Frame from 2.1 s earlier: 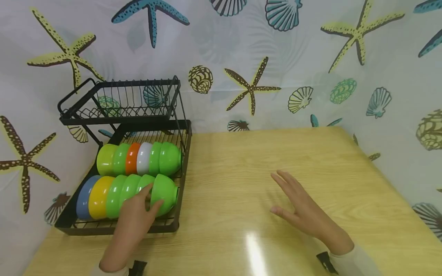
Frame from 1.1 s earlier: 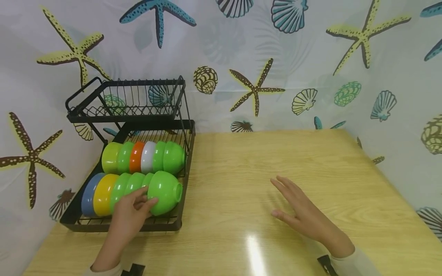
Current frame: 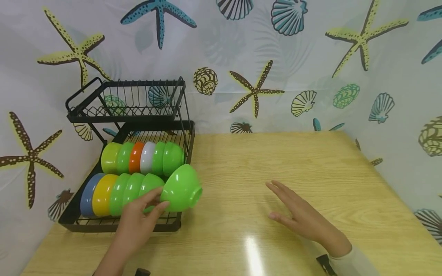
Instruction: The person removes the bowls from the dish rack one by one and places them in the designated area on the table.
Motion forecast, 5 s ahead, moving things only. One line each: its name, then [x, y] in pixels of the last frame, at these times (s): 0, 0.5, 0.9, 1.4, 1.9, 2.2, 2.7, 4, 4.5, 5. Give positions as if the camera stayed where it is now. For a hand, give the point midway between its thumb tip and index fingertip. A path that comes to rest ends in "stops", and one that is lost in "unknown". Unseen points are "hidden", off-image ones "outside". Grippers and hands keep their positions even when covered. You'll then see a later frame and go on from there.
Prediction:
green plastic bowl: [182, 189] [216, 197] [229, 198] [241, 201] [243, 201] [244, 200] [242, 198] [250, 165] stops
left hand: [172, 191] [204, 202] [222, 208] [230, 211] [235, 214] [236, 215] [237, 214] [215, 206] stops
right hand: [268, 195] [266, 196] [264, 198] [259, 206] [259, 212] [260, 213] [261, 209] [259, 175] stops

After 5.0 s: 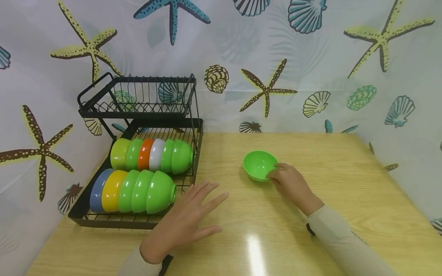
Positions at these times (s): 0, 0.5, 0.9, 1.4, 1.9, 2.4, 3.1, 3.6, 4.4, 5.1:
green plastic bowl: [160, 192] [160, 192] [160, 192] [160, 192] [160, 192] [166, 190] [166, 190] [170, 189] [185, 178] [219, 182]
left hand: [225, 208] [225, 204] [211, 186] [182, 180] [168, 182] [163, 183] [160, 183] [162, 182] [176, 183] [209, 197]
right hand: [268, 177] [268, 177] [268, 181] [275, 189] [279, 199] [282, 203] [281, 207] [283, 207] stops

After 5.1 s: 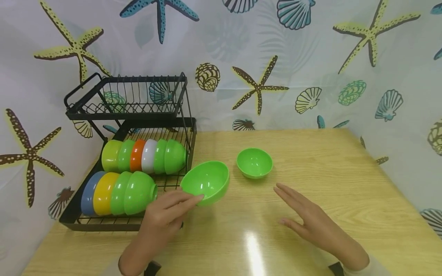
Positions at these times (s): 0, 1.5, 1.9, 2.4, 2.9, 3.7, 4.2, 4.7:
green plastic bowl: [206, 183] [242, 200] [242, 200] [245, 188] [257, 161] [254, 162] [253, 160] [252, 158]
left hand: [200, 198] [231, 214] [230, 212] [231, 206] [211, 192] [208, 195] stops
right hand: [276, 202] [259, 217] [258, 217] [260, 205] [264, 179] [261, 172] [260, 172] [258, 170]

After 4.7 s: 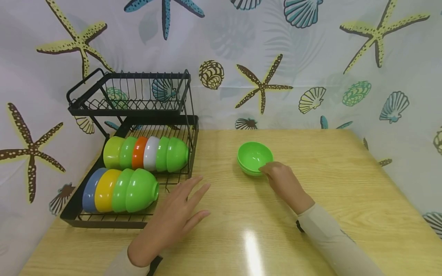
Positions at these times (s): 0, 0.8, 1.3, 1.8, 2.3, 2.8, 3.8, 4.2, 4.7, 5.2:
green plastic bowl: [142, 191] [142, 191] [142, 191] [142, 191] [144, 191] [143, 191] [145, 191] [146, 190] [154, 186] [163, 183]
left hand: [212, 195] [197, 183] [169, 175] [153, 179] [141, 182] [138, 182] [139, 188] [139, 188] [145, 184] [154, 184]
right hand: [261, 170] [263, 174] [272, 183] [277, 188] [279, 190] [278, 192] unknown

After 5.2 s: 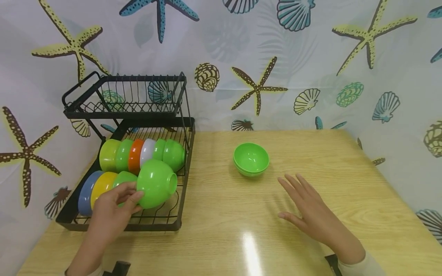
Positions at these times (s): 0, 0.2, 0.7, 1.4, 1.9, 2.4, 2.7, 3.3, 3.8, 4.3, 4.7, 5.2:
green plastic bowl: [157, 184] [164, 184] [193, 192] [223, 193] [236, 194] [240, 197] [244, 200] [245, 200] [247, 194] [254, 174] [260, 160] [255, 154]
left hand: [150, 186] [158, 188] [184, 193] [212, 203] [222, 207] [224, 210] [229, 212] [232, 214] [235, 208] [216, 198] [210, 199] [205, 195]
right hand: [277, 194] [277, 194] [273, 197] [268, 198] [267, 201] [259, 212] [259, 215] [262, 215] [264, 207] [268, 191] [268, 174] [263, 166]

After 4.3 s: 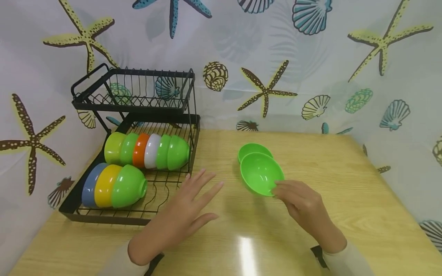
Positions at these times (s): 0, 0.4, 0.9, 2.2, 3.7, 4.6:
green plastic bowl: [262, 174] [267, 161] [261, 155] [257, 156] stops
left hand: [222, 196] [216, 197] [210, 193] unknown
right hand: [274, 192] [274, 175] [268, 167] [264, 170] [272, 196] [275, 200]

